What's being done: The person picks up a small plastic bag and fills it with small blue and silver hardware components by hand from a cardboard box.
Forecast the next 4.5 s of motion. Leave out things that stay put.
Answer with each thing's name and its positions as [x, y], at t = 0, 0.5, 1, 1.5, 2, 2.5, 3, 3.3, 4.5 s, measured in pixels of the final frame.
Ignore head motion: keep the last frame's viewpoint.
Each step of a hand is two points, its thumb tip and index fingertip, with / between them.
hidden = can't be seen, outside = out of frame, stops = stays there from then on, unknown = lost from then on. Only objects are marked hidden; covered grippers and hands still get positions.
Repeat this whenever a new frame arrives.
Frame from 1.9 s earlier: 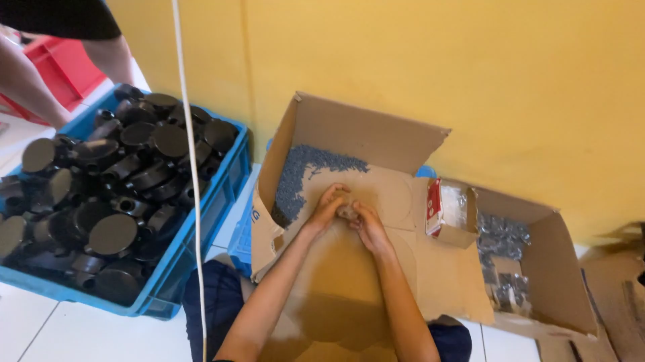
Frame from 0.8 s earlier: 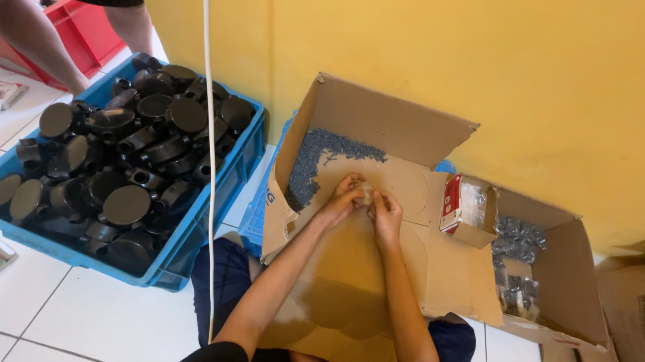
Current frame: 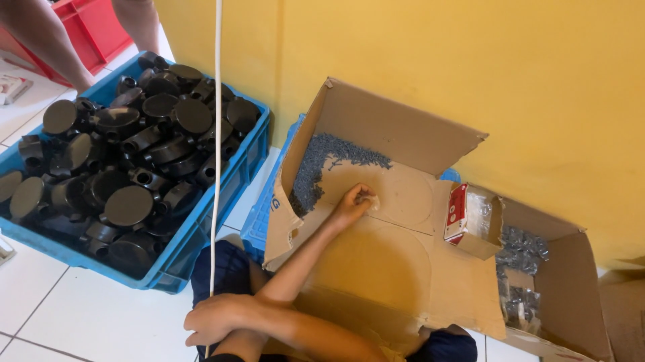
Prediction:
small clear plastic bag: [372, 202] [369, 191] [374, 197] [377, 199] [378, 198] [377, 200] [383, 186] [376, 174] [393, 161]
left hand: [368, 202]/[372, 197] [367, 192]/[369, 185] [371, 197]/[372, 188] [372, 202]/[376, 194] [369, 202]/[373, 196] [372, 205]/[372, 199] [376, 190]/[376, 186] [368, 175]/[369, 173] [385, 168]/[384, 168]
right hand: [187, 342]/[202, 335] [345, 226]/[340, 222] [375, 205]/[380, 192] [381, 207]/[384, 199] [383, 206]/[386, 201] [382, 204]/[386, 201] [388, 190]/[392, 189] [379, 183]/[384, 178] [393, 169]/[398, 172]

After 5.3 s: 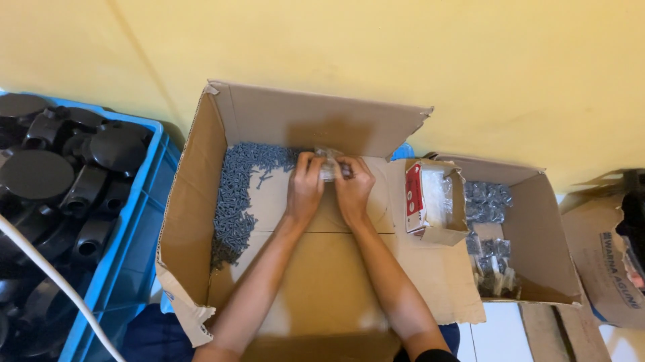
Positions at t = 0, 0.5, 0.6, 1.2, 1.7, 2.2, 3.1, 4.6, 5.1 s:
small clear plastic bag: [329, 165] [339, 173] [342, 162] [338, 156] [334, 154] [326, 149] [323, 155] [333, 160] [333, 164]
left hand: [320, 168]/[324, 162] [340, 182]/[338, 156] [333, 177]/[330, 150] [318, 158]/[314, 143] [334, 168]/[320, 142] [327, 166]/[314, 140] [328, 165]/[320, 143] [328, 164]/[323, 145] [325, 159]/[325, 153]

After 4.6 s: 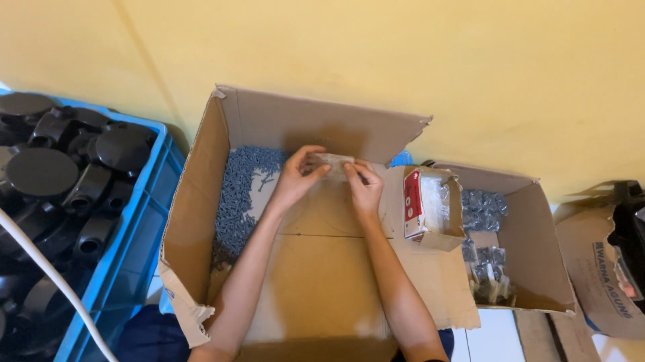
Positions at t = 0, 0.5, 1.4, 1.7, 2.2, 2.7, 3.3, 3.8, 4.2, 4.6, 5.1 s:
small clear plastic bag: [334, 164] [333, 168] [333, 169] [333, 164] [326, 168] [327, 172] [320, 167] [325, 175] [323, 175] [323, 176] [320, 180]
left hand: [328, 168]/[323, 149] [325, 163]/[325, 157] [322, 165]/[321, 155] [318, 161]/[323, 153] [310, 152]/[317, 149] [313, 152]/[322, 160] [304, 150]/[311, 150] [313, 154]/[325, 160] [309, 151]/[324, 157] [311, 150]/[325, 158] [307, 153]/[316, 162]
right hand: [346, 165]/[344, 166] [343, 166]/[342, 168] [350, 165]/[343, 173] [341, 167]/[344, 166] [328, 173]/[330, 166] [333, 174]/[325, 169] [344, 165]/[322, 164] [348, 167]/[321, 166] [355, 166]/[315, 168] [353, 163]/[317, 167] [363, 162]/[312, 168]

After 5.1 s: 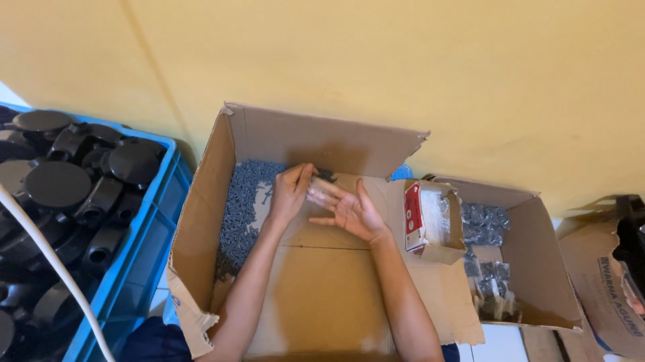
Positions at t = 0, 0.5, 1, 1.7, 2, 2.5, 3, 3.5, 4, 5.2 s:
small clear plastic bag: [321, 192] [323, 189] [319, 182] [317, 189] [315, 195] [318, 197] [335, 166] [309, 185] [306, 184] [326, 183]
left hand: [309, 166]/[318, 175] [310, 166]/[314, 166] [304, 164]/[310, 172] [307, 168]/[307, 166] [320, 187]/[320, 181] [314, 181]/[317, 179] [308, 169]/[303, 165] [312, 168]/[314, 164] [300, 161]/[315, 166] [329, 198]/[334, 177]
right hand: [363, 175]/[314, 181] [354, 174]/[320, 180] [367, 169]/[319, 172] [400, 177]/[319, 179] [394, 182]/[317, 187] [391, 180]/[314, 187] [366, 188]/[336, 156] [303, 212]/[302, 189] [326, 206]/[321, 194] [348, 191]/[350, 175]

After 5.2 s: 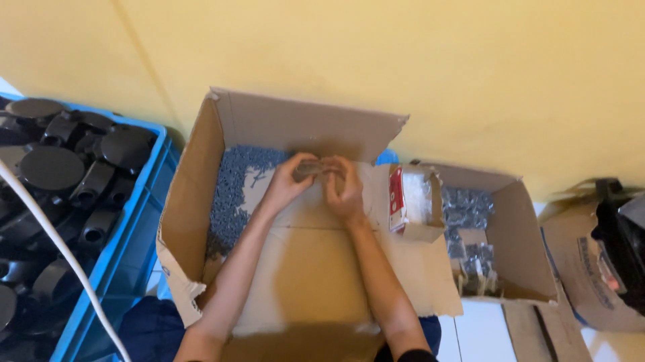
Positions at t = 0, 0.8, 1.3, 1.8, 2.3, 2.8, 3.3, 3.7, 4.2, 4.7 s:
left hand: [314, 182]/[319, 162] [318, 187]/[326, 169] [318, 192]/[324, 171] [324, 192]/[327, 169] [326, 192]/[328, 170] [312, 193]/[316, 161] [306, 178]/[309, 175] [303, 173]/[308, 171] [306, 175]/[311, 175] [309, 176]/[314, 175]
right hand: [332, 175]/[333, 159] [322, 173]/[319, 168] [345, 165]/[340, 161] [327, 174]/[324, 167] [324, 175]/[316, 168] [327, 175]/[323, 174] [323, 177]/[320, 176] [326, 173]/[320, 168] [329, 175]/[320, 169] [328, 180]/[324, 170]

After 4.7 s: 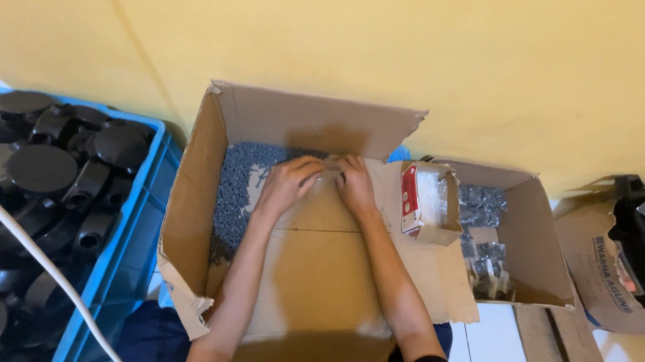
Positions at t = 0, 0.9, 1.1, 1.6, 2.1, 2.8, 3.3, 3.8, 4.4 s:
small clear plastic bag: [329, 170] [331, 172] [331, 172] [328, 173] [326, 174] [325, 174] [327, 169] [311, 154] [323, 167]
left hand: [319, 176]/[325, 174] [320, 175]/[326, 174] [320, 175]/[326, 173] [320, 173]/[325, 172] [322, 175]/[327, 172] [321, 175]/[328, 172] [317, 175]/[323, 172] [299, 156]/[302, 152] [313, 164]/[317, 160]
right hand: [338, 177]/[333, 167] [350, 162]/[349, 158] [348, 162]/[348, 159] [337, 168]/[336, 164] [328, 174]/[329, 167] [325, 178]/[326, 172] [341, 166]/[335, 159] [322, 175]/[321, 167] [342, 165]/[342, 157]

